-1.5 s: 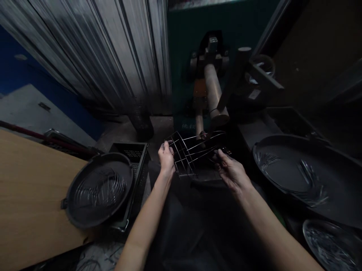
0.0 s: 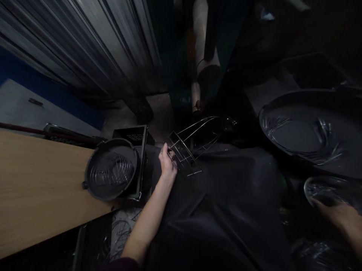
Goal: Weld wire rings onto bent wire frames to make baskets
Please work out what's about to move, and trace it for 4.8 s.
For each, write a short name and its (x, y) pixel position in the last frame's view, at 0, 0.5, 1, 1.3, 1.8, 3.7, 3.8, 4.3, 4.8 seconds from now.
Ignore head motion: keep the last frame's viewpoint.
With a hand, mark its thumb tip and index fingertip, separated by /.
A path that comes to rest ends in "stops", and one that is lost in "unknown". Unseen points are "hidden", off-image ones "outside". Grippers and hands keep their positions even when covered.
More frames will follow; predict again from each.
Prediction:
wire ring basket with handle: (184, 152) (183, 143) (177, 133) (174, 131) (173, 132) hidden hidden hidden hidden
round wire ring basket frame: hidden hidden hidden hidden hidden hidden hidden (105, 184) (162, 156)
left hand: (166, 142)/(168, 150) (163, 136)/(168, 144) (159, 131)/(167, 138) (158, 131)/(165, 138) (157, 128)/(164, 136) unknown

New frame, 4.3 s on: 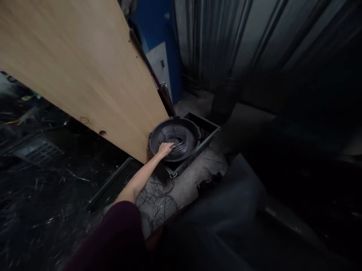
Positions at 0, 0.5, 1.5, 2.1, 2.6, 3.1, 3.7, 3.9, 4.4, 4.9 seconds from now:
round wire ring basket frame: (173, 144) (325, 181) outside outside outside outside outside outside outside outside
left hand: (177, 141)/(175, 142) (296, 149)/(293, 148) unknown

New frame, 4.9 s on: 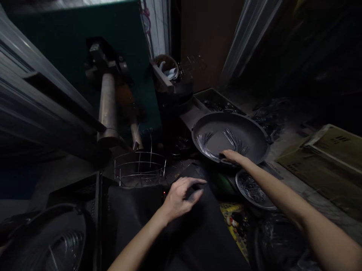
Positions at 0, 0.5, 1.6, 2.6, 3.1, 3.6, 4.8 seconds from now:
round wire ring basket frame: (140, 170) (140, 170) (139, 171) (142, 171) (169, 239) (168, 214) (164, 213)
bent wire handle piece: hidden (226, 143) (137, 157) (144, 150) (149, 156) (154, 170) hidden
left hand: (200, 191)/(203, 182) (222, 165)/(215, 151) (125, 171)/(103, 158) (125, 176)/(104, 158) (118, 218)/(101, 186) (156, 185)/(156, 173) (148, 203)/(154, 191)
right hand: (223, 159)/(221, 157) (223, 117)/(228, 123) (124, 139)/(136, 140) (134, 129)/(140, 130) (176, 170)/(174, 166) (153, 158)/(146, 153) (155, 208)/(158, 206)

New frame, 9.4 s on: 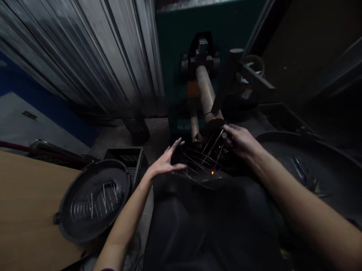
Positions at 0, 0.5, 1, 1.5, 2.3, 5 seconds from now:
round wire ring basket frame: (203, 161) (214, 181) (224, 268) (221, 266) (221, 238) (195, 191)
left hand: (188, 164)/(185, 139) (211, 173)/(213, 179) (195, 174)/(197, 168) (194, 171)/(197, 166) (195, 147)/(196, 145) (178, 184)/(176, 186)
right hand: (221, 131)/(222, 136) (249, 177)/(238, 164) (231, 180)/(223, 172) (224, 175)/(212, 164) (219, 149)/(213, 144) unknown

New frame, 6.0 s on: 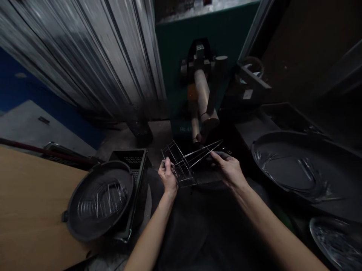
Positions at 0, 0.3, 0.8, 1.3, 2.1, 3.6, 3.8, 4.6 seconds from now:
round wire ring basket frame: (181, 163) (181, 161) (181, 160) (182, 161) (183, 171) (189, 169) (184, 167) (178, 163)
left hand: (168, 158)/(170, 165) (168, 156)/(170, 164) (168, 153)/(171, 162) (168, 151)/(171, 159) (177, 177)/(179, 186) (171, 165)/(174, 168) (167, 161)/(171, 163) (161, 158)/(167, 161)
right hand: (211, 152)/(211, 153) (208, 151)/(209, 152) (205, 148)/(208, 150) (208, 147)/(211, 150) (189, 156)/(189, 158) (325, 232)/(332, 237) unknown

